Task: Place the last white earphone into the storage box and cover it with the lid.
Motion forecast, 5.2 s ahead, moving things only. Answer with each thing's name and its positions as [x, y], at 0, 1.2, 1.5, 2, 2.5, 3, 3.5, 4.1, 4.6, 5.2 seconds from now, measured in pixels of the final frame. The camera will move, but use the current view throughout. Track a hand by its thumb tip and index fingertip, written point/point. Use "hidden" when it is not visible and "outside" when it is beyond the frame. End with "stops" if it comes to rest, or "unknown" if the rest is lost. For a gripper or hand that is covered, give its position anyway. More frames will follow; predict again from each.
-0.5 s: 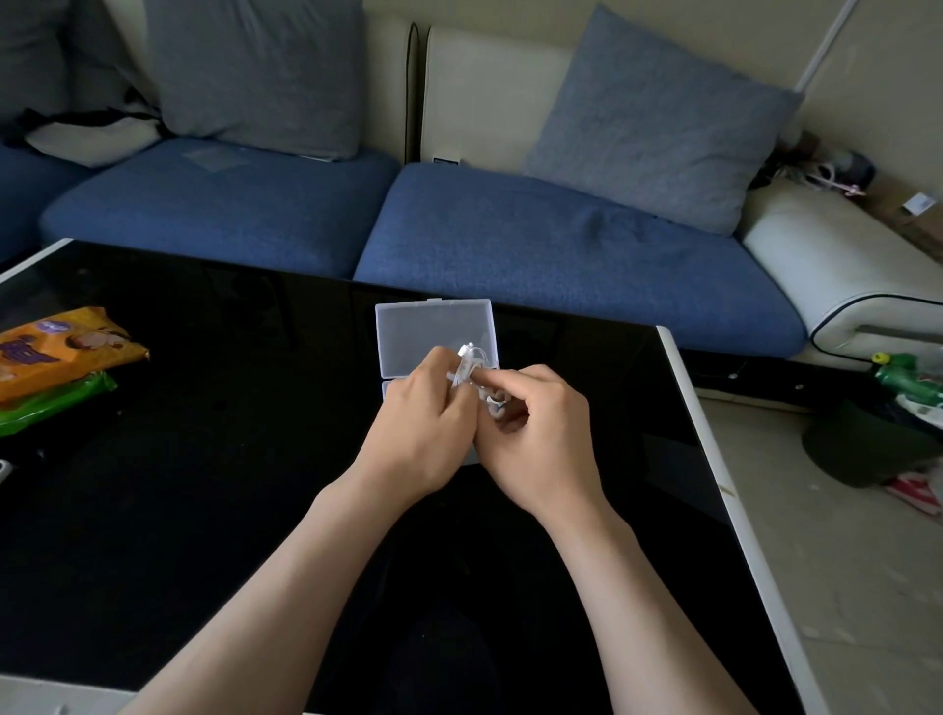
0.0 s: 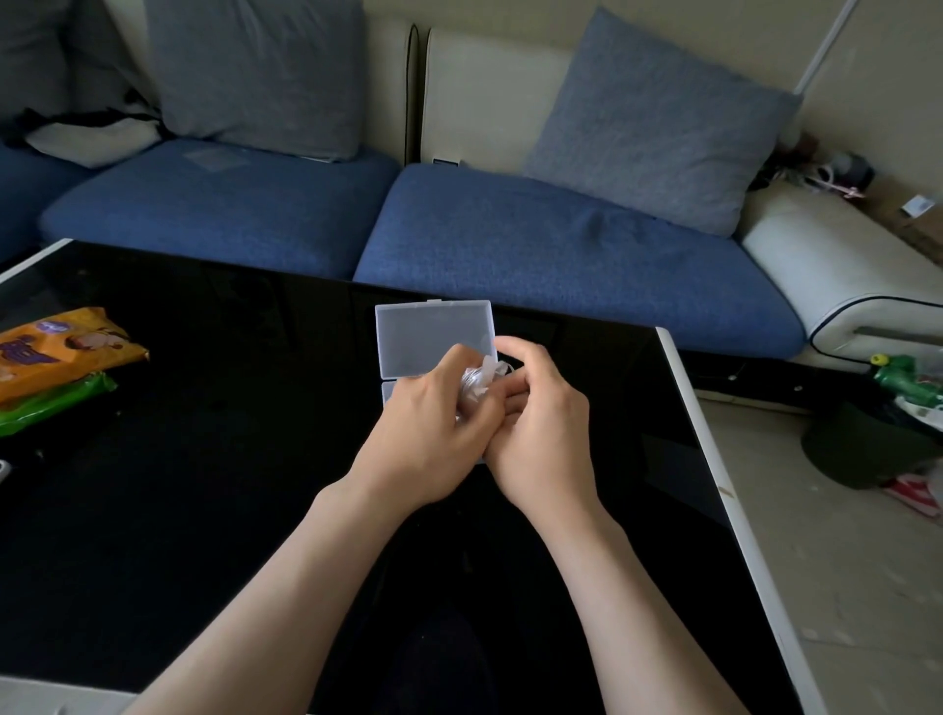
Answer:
coiled white earphones: [479, 379] [475, 385] [466, 385] [444, 386] [428, 385] [470, 367] [460, 395] [452, 403] [456, 411] [464, 421]
translucent plastic storage box with hinged lid: [430, 370] [430, 370] [430, 370] [430, 370] [430, 370] [430, 370] [430, 370] [422, 390] [430, 393] [435, 395]
left hand: [494, 386]/[487, 377] [469, 378]/[496, 382] [456, 381]/[483, 396] [434, 375]/[453, 405] [428, 385]/[452, 389] [396, 381]/[420, 365] [373, 451]/[393, 438] [381, 434]/[376, 430] [419, 445]/[390, 406] [419, 443]/[393, 415]
right hand: [477, 402]/[494, 345] [492, 378]/[485, 370] [469, 389]/[465, 354] [458, 420]/[443, 360] [444, 404]/[433, 352] [471, 359]/[477, 355] [487, 419]/[463, 389] [469, 415]/[455, 408] [484, 418]/[484, 430] [483, 422]/[514, 410]

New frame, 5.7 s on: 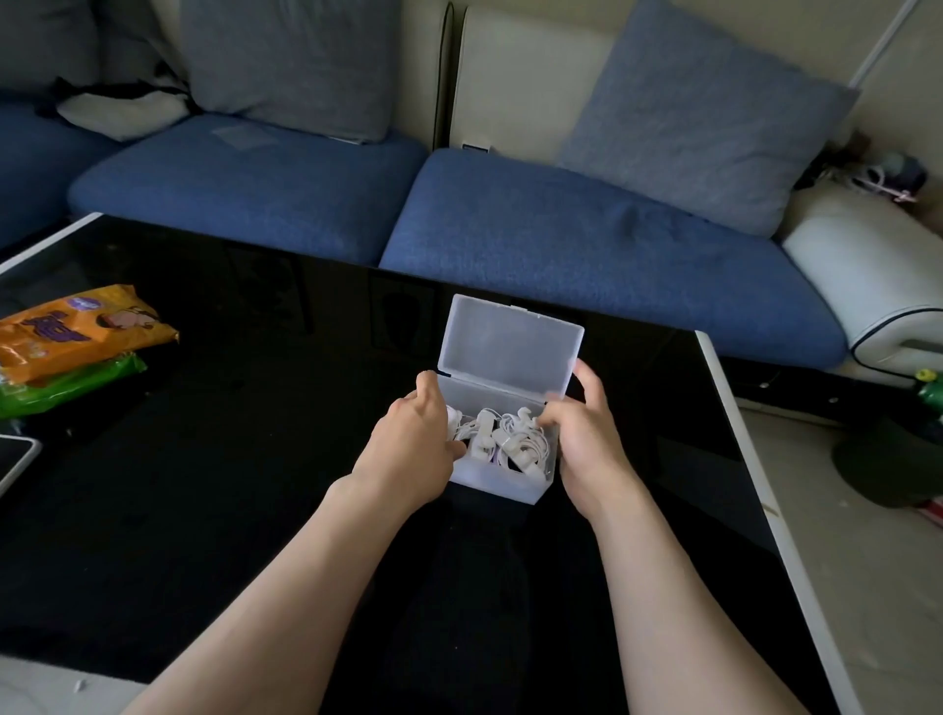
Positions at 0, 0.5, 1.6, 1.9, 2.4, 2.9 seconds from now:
translucent plastic storage box with hinged lid: [502, 404] [492, 434] [500, 435] [500, 434] [501, 430] [509, 406]
left hand: [458, 441]/[435, 394] [443, 401]/[437, 383] [435, 431]/[423, 447] [434, 435]/[431, 441] [456, 420]/[432, 397] [437, 422]/[438, 399]
right hand: [543, 426]/[559, 364] [560, 407]/[540, 392] [502, 457]/[507, 389] [502, 457]/[506, 395] [504, 448]/[503, 389] [517, 436]/[515, 373]

